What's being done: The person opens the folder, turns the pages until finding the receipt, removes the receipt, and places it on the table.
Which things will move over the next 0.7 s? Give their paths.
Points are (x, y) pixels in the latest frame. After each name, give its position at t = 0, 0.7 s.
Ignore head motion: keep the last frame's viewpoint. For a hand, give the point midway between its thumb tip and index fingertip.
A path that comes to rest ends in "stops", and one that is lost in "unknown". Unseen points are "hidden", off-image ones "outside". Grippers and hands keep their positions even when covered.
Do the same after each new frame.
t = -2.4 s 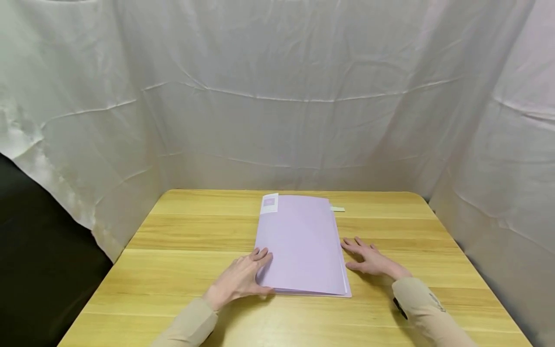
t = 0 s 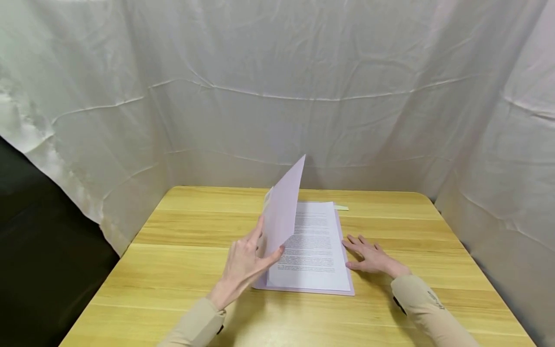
lavender plastic folder: (286, 234) (270, 240)
left hand: (274, 230) (250, 209)

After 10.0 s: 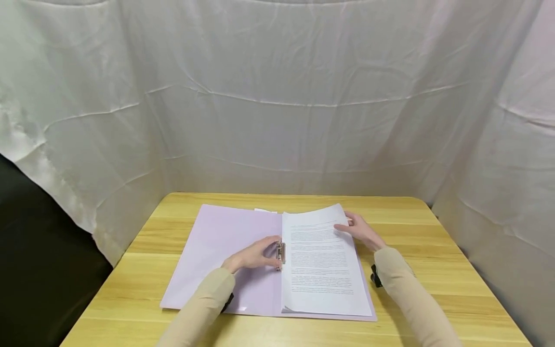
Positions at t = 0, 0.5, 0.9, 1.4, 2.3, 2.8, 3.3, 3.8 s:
white page full of printed text: (322, 258) (322, 258) (321, 256) (316, 251) (302, 252) (296, 251) (293, 249) (285, 247)
left hand: (283, 250) (276, 242) (274, 240) (274, 238) (283, 228) (287, 222) (286, 220) (276, 225)
right hand: (336, 220) (337, 226) (340, 220) (337, 213) (316, 216) (307, 219) (305, 222) (308, 224)

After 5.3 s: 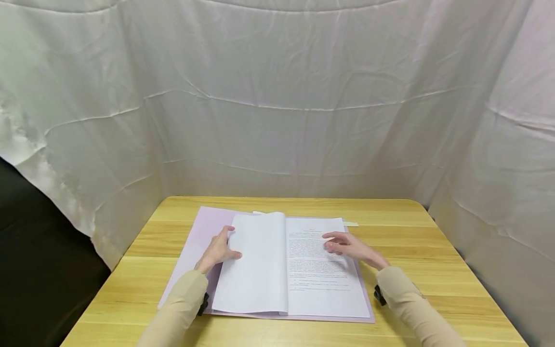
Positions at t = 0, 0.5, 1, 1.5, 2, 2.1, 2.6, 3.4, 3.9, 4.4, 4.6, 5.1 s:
left hand: (239, 241) (238, 246) (242, 247) (249, 249) (253, 251) (253, 251) unknown
right hand: (327, 242) (331, 236) (334, 228) (334, 224) (336, 221) (337, 218) (337, 215) (338, 216) (334, 217) (335, 223) stops

